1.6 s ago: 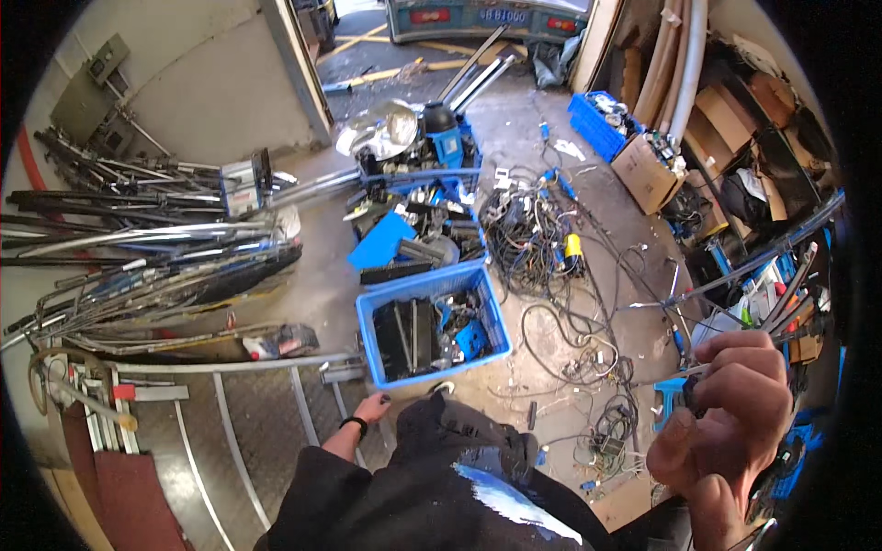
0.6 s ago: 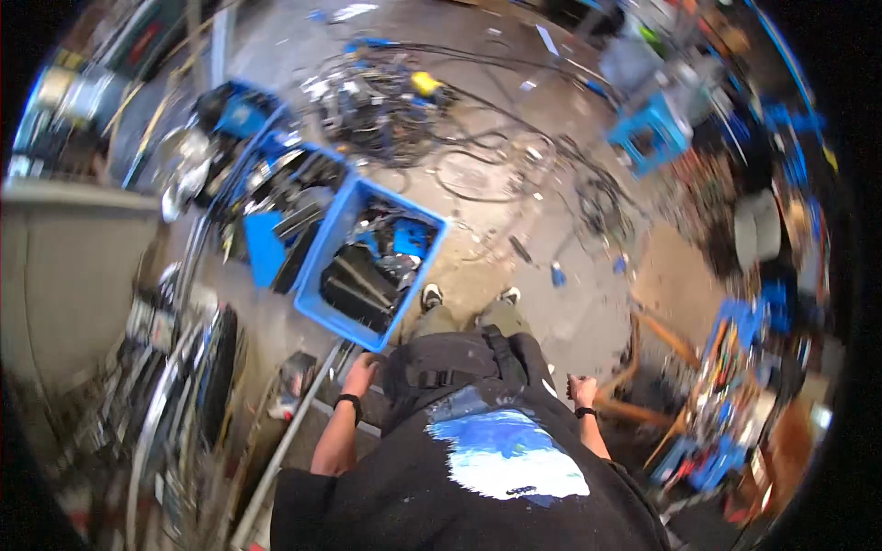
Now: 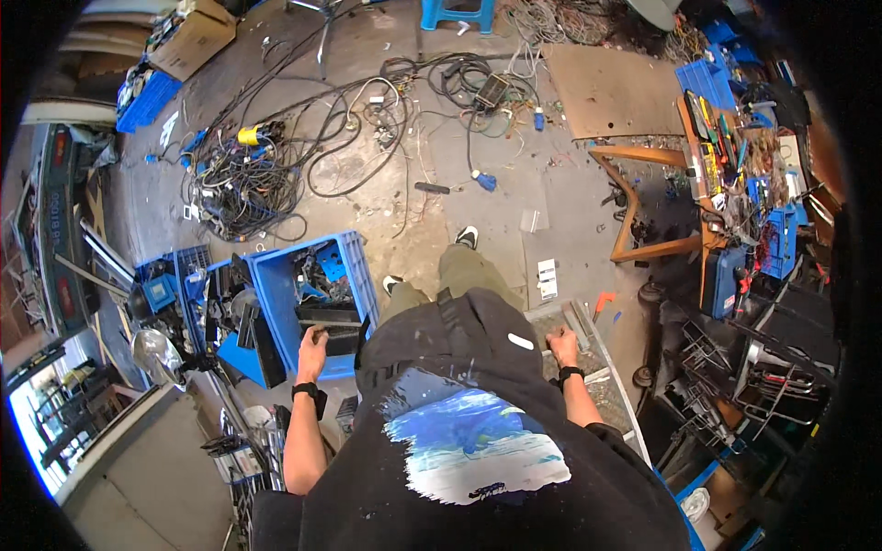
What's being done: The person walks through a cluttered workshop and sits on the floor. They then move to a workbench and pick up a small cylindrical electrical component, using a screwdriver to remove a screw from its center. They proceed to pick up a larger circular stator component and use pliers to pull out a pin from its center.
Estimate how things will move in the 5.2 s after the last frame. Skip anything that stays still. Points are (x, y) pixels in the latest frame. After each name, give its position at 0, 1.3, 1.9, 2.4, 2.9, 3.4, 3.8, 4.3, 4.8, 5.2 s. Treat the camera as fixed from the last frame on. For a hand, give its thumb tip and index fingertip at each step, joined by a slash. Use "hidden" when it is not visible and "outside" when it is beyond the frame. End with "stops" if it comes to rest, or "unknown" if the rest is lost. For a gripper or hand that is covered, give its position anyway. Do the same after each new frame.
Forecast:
black plastic strip: (431, 187) (431, 187) (417, 179) (441, 160) (494, 151) (384, 59) (331, 32) (238, 22) (187, 20) (174, 24)
left hand: (325, 334)/(323, 328) (414, 343)/(416, 345) (413, 365)/(416, 366) (377, 389)/(381, 386) (339, 300)/(340, 300) (322, 261)/(325, 263) (241, 215)/(244, 216) (248, 173)/(249, 178) (220, 104)/(224, 110) (172, 119)/(174, 122)
right hand: (548, 330)/(554, 335) (442, 198)/(441, 185) (430, 181)/(426, 189) (454, 156)/(459, 169) (506, 156)/(510, 164) (393, 50)/(397, 58) (335, 22)/(340, 30) (238, 14)/(242, 15) (184, 14)/(187, 14) (170, 18)/(174, 17)

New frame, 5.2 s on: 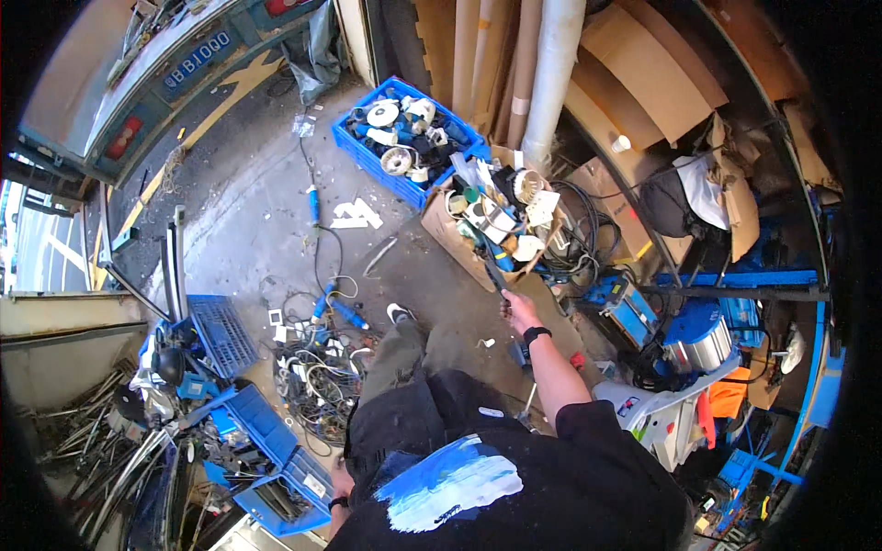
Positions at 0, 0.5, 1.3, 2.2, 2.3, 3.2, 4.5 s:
black plastic strip: (495, 277) (478, 248) hidden hidden hidden hidden hidden
left hand: (347, 459)/(346, 452) (384, 493)/(381, 490) (531, 419)/(524, 421) (499, 494)/(499, 491) (499, 502)/(499, 498) (452, 520)/(453, 512) outside
right hand: (503, 287)/(504, 293) (486, 265)/(488, 268) (471, 221)/(468, 221) (392, 375)/(389, 373) (391, 391)/(389, 387) outside outside

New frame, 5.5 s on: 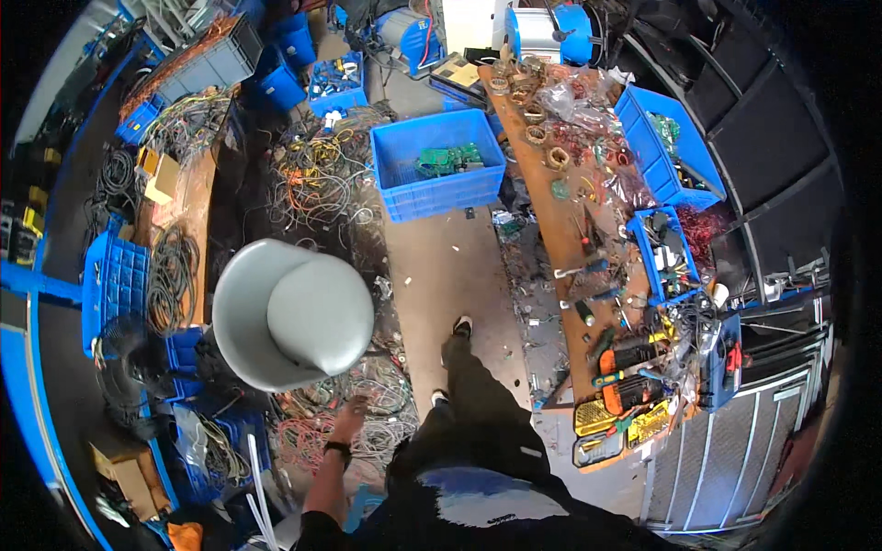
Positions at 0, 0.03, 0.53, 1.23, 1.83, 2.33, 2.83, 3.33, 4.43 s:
grey tub chair: (292, 315) (292, 315) (292, 315) (292, 315) (292, 315) (292, 315) (292, 315) (292, 315) (290, 280)
left hand: (362, 416)/(361, 406) (363, 408)/(361, 398) (349, 377)/(348, 371) (346, 274)/(347, 273) (346, 301)/(348, 301) (329, 255)/(333, 260) (332, 220)/(333, 221) (315, 238)/(317, 236) (300, 279)/(305, 267)
right hand: (539, 454)/(536, 453) (538, 449)/(534, 449) (524, 409)/(525, 407) (528, 397)/(528, 398) (522, 403)/(523, 400) (487, 344)/(485, 346) (459, 328)/(460, 333) (458, 376)/(456, 377) (362, 393)/(361, 394)

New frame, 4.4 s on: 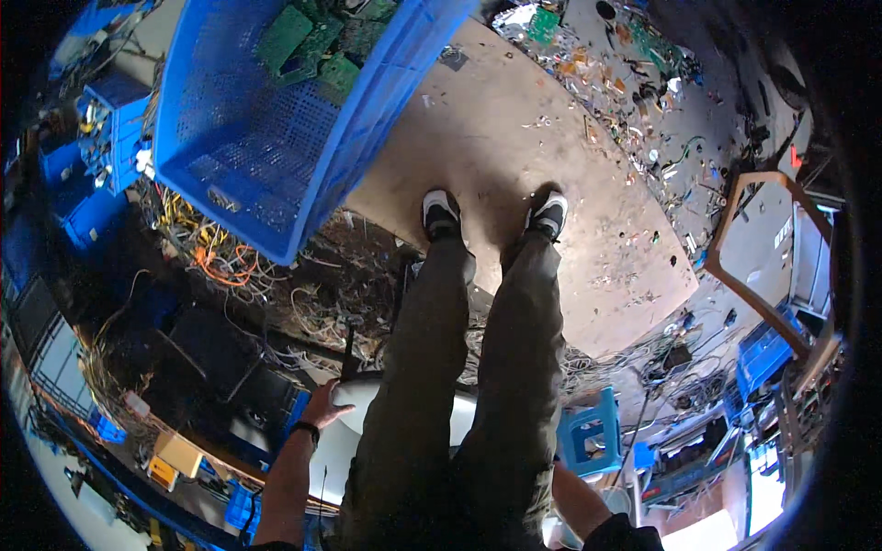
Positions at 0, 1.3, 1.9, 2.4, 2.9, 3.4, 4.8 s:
grey tub chair: (351, 434) (371, 430) (323, 474) (314, 430) (324, 365) (266, 401) hidden
left hand: (353, 411)/(336, 379) (317, 426)/(307, 413) (306, 460)/(298, 447) (298, 410)/(291, 392) (296, 335)/(296, 310) (301, 320)/(296, 308) unknown
right hand: (523, 433)/(522, 428) (500, 434)/(500, 428) (528, 449)/(528, 441) (553, 420)/(553, 411) (566, 399)/(566, 390) (547, 349)/(549, 339) (672, 348)/(663, 339)

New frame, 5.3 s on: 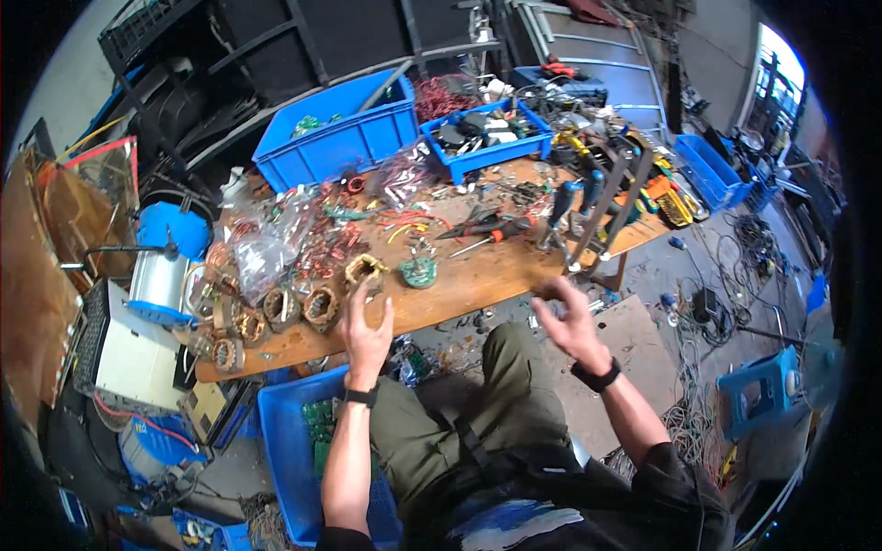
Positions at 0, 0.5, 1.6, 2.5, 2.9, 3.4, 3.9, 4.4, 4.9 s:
small motor with green circuit board and shaft: (419, 270) (418, 273) (454, 343) (461, 352) (462, 353) (451, 353) (452, 357) (446, 363) (447, 366)
left hand: (384, 300)/(367, 279) (381, 303)/(367, 280) (469, 360)/(434, 325) (470, 369)/(451, 330) (470, 371)/(455, 331) (465, 372)/(445, 345) (439, 372)/(435, 359) (433, 373)/(424, 354) (408, 377)/(415, 350)
right hand: (534, 302)/(538, 289) (419, 290)/(424, 252) (483, 332)/(443, 336) (481, 333)/(445, 345) (479, 336)/(445, 348) (473, 337)/(439, 347) (466, 360)/(453, 351) (451, 388)/(451, 350) (452, 393)/(452, 354)

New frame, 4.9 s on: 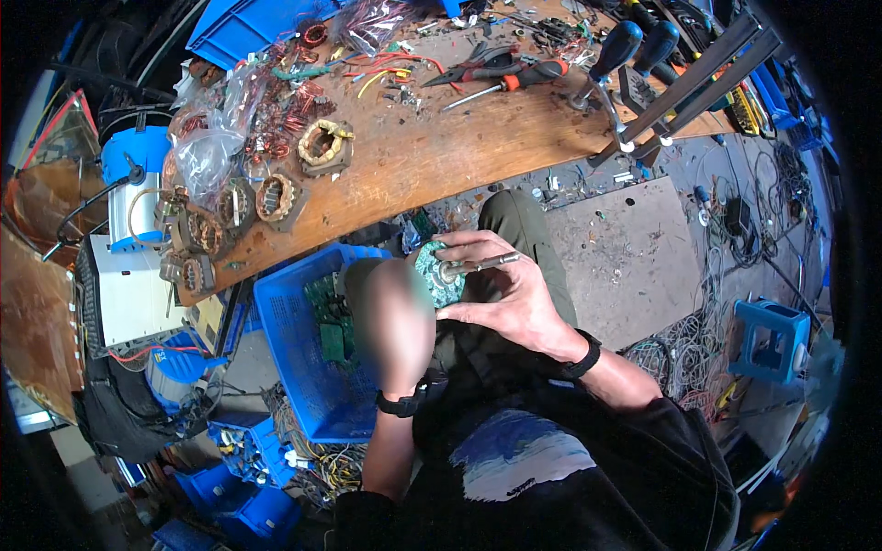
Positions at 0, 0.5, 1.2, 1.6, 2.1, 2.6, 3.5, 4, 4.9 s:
small motor with green circuit board and shaft: (438, 273) (431, 285) (432, 283) (430, 283) (434, 282) (436, 282) (437, 281) (429, 287) (428, 292)
left hand: (386, 290)/(398, 244) (383, 281)/(426, 246) (383, 284)/(420, 244) (391, 288)/(420, 245) (406, 301)/(423, 245) (425, 301)/(421, 241) stops
right hand: (443, 318)/(444, 262) (448, 308)/(446, 270) (449, 305)/(440, 269) (452, 301)/(439, 269) (458, 296)/(440, 268) (456, 295)/(444, 270) (456, 297)/(452, 259) (447, 312)/(444, 271) (446, 315)/(448, 273)

